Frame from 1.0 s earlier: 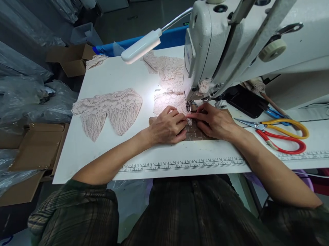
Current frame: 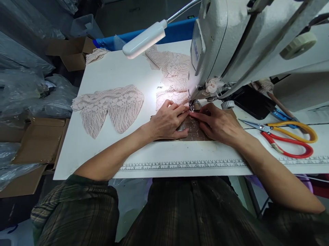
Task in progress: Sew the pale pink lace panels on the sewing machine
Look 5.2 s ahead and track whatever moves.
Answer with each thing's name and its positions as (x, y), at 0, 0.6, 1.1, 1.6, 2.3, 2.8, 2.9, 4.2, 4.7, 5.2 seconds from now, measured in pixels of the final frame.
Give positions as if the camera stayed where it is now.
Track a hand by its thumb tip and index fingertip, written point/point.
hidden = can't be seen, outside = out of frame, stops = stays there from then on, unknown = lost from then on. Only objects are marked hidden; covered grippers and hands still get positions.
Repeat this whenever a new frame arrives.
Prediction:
pale pink lace panel: (173, 100) (173, 97) (172, 97) (173, 94) (170, 94) stops
pale pink lace panel: (109, 105) (109, 105) (109, 105) (109, 105) (109, 105) (122, 106) (123, 106) (68, 138) (180, 159) (189, 132)
left hand: (188, 129)/(190, 116) (189, 128)/(189, 111) (189, 126)/(189, 110) (184, 109)/(186, 95) (141, 92)/(139, 84) (126, 108)/(125, 115) (125, 108)/(125, 114) (15, 156)/(15, 143) (172, 191)/(169, 138) (168, 126)/(171, 123)
right hand: (199, 122)/(190, 114) (204, 118)/(196, 113) (204, 113)/(201, 110) (206, 113)/(204, 110) (202, 119)/(199, 110) (190, 129)/(186, 125) (182, 133)/(177, 128) (135, 141)/(123, 111) (185, 217)/(197, 194) (206, 131)/(205, 133)

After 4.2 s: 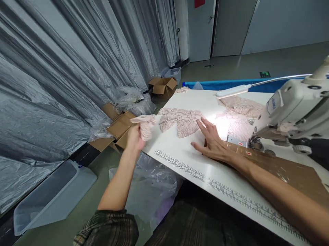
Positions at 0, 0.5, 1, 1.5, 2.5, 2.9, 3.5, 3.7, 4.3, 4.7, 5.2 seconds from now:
pale pink lace panel: (145, 126) (220, 185) (236, 168) (238, 171) (242, 164) (249, 168) (223, 164) (222, 163) (218, 162) (217, 163) (222, 166)
pale pink lace panel: (247, 108) (247, 108) (247, 108) (244, 106) (240, 102) stops
left hand: (142, 121)/(144, 116) (237, 166)/(229, 148) (225, 144)/(227, 144) unknown
right hand: (193, 143)/(195, 121) (232, 206)/(244, 209) (267, 164)/(264, 171) (265, 156)/(258, 160) (270, 160)/(268, 158) (269, 161)/(269, 157) (255, 153)/(248, 150) (249, 159)/(239, 151) (253, 161)/(240, 151) (252, 162)/(239, 151) (255, 168)/(239, 159)

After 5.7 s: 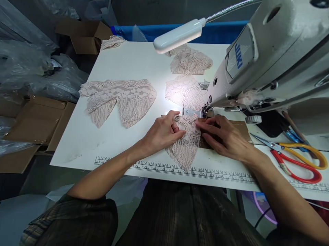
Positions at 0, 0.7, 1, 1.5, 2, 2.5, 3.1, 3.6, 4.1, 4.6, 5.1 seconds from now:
pale pink lace panel: (185, 140) (185, 140) (185, 140) (185, 140) (185, 142) (190, 136) (191, 136) (192, 136) (192, 133) (195, 129) (194, 125)
left hand: (184, 132)/(181, 115) (185, 132)/(181, 115) (185, 133)/(180, 114) (187, 132)/(180, 114) (196, 138)/(197, 128) (199, 132)/(201, 121) (198, 130)/(203, 119) (199, 129)/(204, 118) (200, 130)/(201, 125) (199, 131)/(201, 120) (199, 123)/(202, 113)
right hand: (205, 136)/(195, 126) (203, 131)/(196, 119) (210, 142)/(197, 135) (206, 143)/(194, 137) (206, 142)/(193, 136) (209, 138)/(198, 132) (208, 137)/(199, 129) (208, 137)/(199, 130) (209, 137)/(200, 129) (207, 133)/(201, 123) (208, 131)/(202, 121)

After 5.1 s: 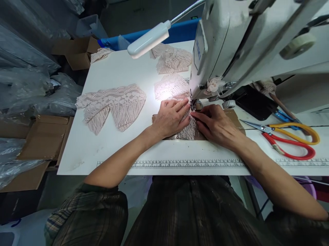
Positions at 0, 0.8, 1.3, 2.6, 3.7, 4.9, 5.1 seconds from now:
pale pink lace panel: (185, 120) (184, 118) (181, 116) (181, 114) (179, 109) (183, 110) (184, 109)
left hand: (189, 118)/(191, 108) (185, 129)/(186, 121) (185, 131)/(184, 134) (188, 131)/(191, 132) (189, 125)/(191, 124) (189, 126)/(189, 128) (189, 126)/(189, 128)
right hand: (198, 124)/(192, 115) (218, 130)/(205, 122) (193, 143)/(191, 131) (203, 118)/(196, 115) (201, 122)/(192, 115) (203, 122)/(191, 118) (203, 122)/(191, 118)

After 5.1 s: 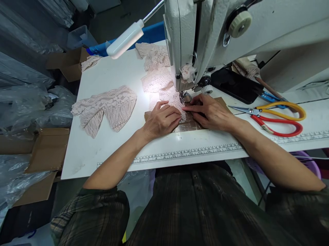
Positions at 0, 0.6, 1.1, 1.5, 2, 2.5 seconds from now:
pale pink lace panel: (173, 103) (170, 104) (168, 100) (167, 99) (165, 98) (164, 97)
left hand: (179, 118)/(180, 120) (179, 119)/(180, 120) (177, 124)/(181, 122) (177, 123)/(181, 119) (178, 120)/(181, 114) (178, 119)/(181, 110)

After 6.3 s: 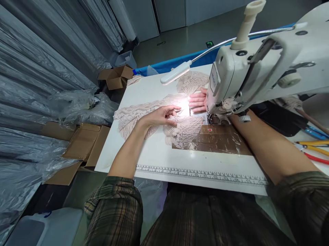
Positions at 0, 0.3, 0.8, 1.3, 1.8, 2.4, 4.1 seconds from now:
pale pink lace panel: (184, 130) (185, 130) (189, 135) (188, 134) (190, 135) (190, 134) (189, 137)
red and yellow handled scissors: (316, 151) (316, 151) (323, 159) (289, 167) (229, 144) (219, 137) (233, 133)
left hand: (177, 126)/(182, 111) (180, 119)/(183, 114) (204, 124)/(203, 116) (205, 122)/(204, 114) (204, 121)/(201, 114) (203, 121)/(201, 114) (206, 127)/(206, 113)

